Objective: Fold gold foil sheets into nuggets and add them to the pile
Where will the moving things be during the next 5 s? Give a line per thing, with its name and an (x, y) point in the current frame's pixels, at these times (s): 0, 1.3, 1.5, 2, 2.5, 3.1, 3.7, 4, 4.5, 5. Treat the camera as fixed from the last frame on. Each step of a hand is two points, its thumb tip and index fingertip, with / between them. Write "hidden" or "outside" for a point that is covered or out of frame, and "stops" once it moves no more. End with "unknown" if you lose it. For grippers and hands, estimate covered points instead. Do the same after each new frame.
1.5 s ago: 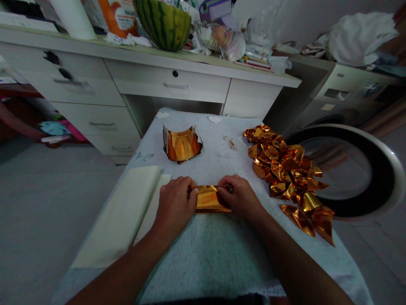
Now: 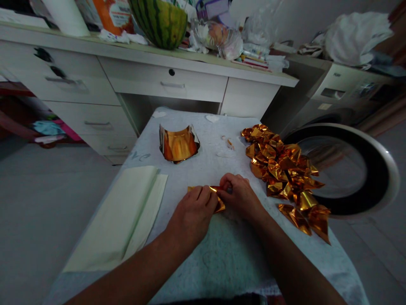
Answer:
left hand: (206, 205)/(213, 200) (211, 209)/(220, 195) (211, 209)/(220, 196) (210, 209)/(220, 195) (213, 208)/(223, 195) (213, 206)/(223, 198) (215, 206)/(223, 200) (215, 206)/(222, 200) (214, 206)/(223, 194) (214, 207)/(222, 197)
right hand: (219, 191)/(221, 188) (227, 190)/(219, 192) (227, 191)/(219, 194) (229, 192)/(221, 195) (224, 186)/(222, 187) (222, 186)/(221, 188) (222, 186)/(222, 188) (222, 186)/(222, 189) (225, 189)/(222, 186) (224, 190)/(223, 193)

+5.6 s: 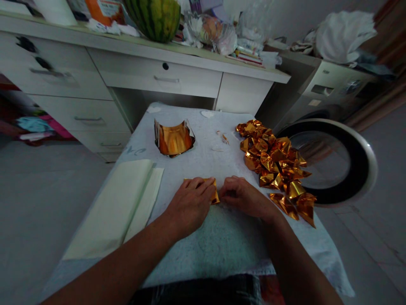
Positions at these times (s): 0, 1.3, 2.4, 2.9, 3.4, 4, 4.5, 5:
small gold foil scrap: (221, 191) (221, 154) stops
left hand: (210, 197)/(216, 190) (210, 200)/(214, 198) (202, 213)/(199, 188) (207, 221)/(198, 187) (191, 224)/(196, 205) (184, 221)/(191, 210) (182, 221)/(191, 211) (192, 211)/(194, 206)
right hand: (223, 197)/(221, 201) (230, 163)/(227, 155) (211, 186)/(207, 182) (203, 192)/(198, 194) (202, 192)/(198, 193) (195, 201)/(202, 191) (223, 198)/(220, 186) (209, 204)/(209, 203)

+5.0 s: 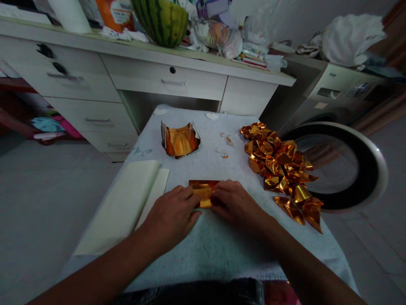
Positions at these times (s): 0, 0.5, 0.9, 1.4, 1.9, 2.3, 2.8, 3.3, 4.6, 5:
left hand: (196, 212)/(198, 207) (197, 198)/(197, 204) (196, 197)/(192, 203) (193, 198)/(189, 203) (190, 199)/(188, 204) (189, 198)/(188, 204) (191, 196)/(188, 201) (188, 198)/(189, 198) (184, 220)/(196, 205) (181, 219)/(195, 206)
right hand: (213, 205)/(213, 205) (217, 198)/(217, 201) (219, 195)/(221, 199) (218, 195)/(221, 198) (218, 196)/(221, 198) (218, 196)/(221, 198) (218, 195)/(221, 199) (217, 194)/(218, 194) (198, 197)/(208, 193) (214, 196)/(220, 192)

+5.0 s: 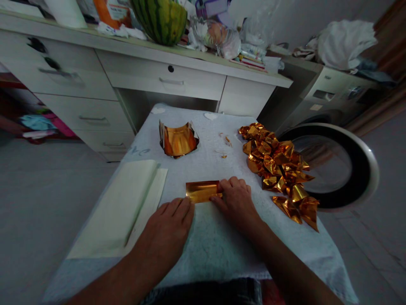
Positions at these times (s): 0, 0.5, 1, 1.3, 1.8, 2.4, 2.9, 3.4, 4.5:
gold foil sheet with white backing: (203, 191) (204, 192) (203, 193) (203, 192) (207, 178) (205, 190) (206, 192) (207, 186) (209, 179)
left hand: (180, 220)/(193, 206) (181, 220)/(194, 205) (186, 217)/(195, 204) (190, 204)/(183, 180) (201, 183)/(201, 170) (201, 181)/(202, 169) (197, 186)/(195, 170) (199, 184)/(201, 178) (197, 178)/(196, 180)
right hand: (212, 196)/(218, 191) (226, 192)/(227, 190) (214, 193)/(217, 191) (216, 192)/(219, 192) (221, 185)/(220, 178) (219, 183)/(221, 174) (217, 183)/(223, 173) (216, 181)/(219, 179) (226, 172)/(227, 175)

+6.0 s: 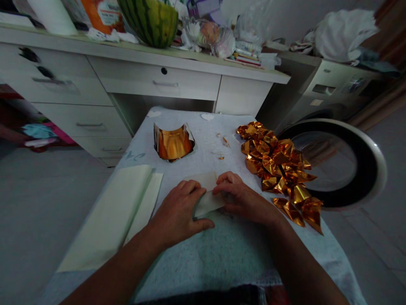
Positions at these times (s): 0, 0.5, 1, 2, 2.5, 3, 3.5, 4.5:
left hand: (211, 224)/(209, 196) (198, 196)/(200, 201) (197, 191)/(196, 193) (197, 192)/(196, 195) stops
right hand: (223, 207)/(213, 197) (216, 193)/(214, 197) (216, 190)/(219, 183) (214, 191)/(218, 181) (211, 190)/(212, 188) (211, 188)/(212, 187) (210, 190)/(212, 189) (212, 192)/(213, 192)

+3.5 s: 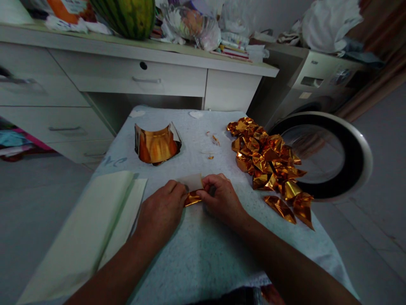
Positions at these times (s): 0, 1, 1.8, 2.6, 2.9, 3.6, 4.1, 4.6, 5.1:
left hand: (184, 194)/(182, 199) (183, 194)/(182, 200) (182, 194)/(185, 179) (180, 196)/(185, 197) (182, 192)/(184, 176) (183, 192)/(181, 196) (180, 195)/(176, 199) (181, 193)/(177, 197) (180, 194)/(176, 195)
right hand: (199, 192)/(201, 192) (201, 195)/(202, 195) (201, 191)/(201, 191) (202, 198)/(199, 199) (203, 190)/(204, 185) (206, 189)/(207, 175) (207, 188)/(207, 176) (207, 187)/(208, 174) (200, 191)/(201, 193)

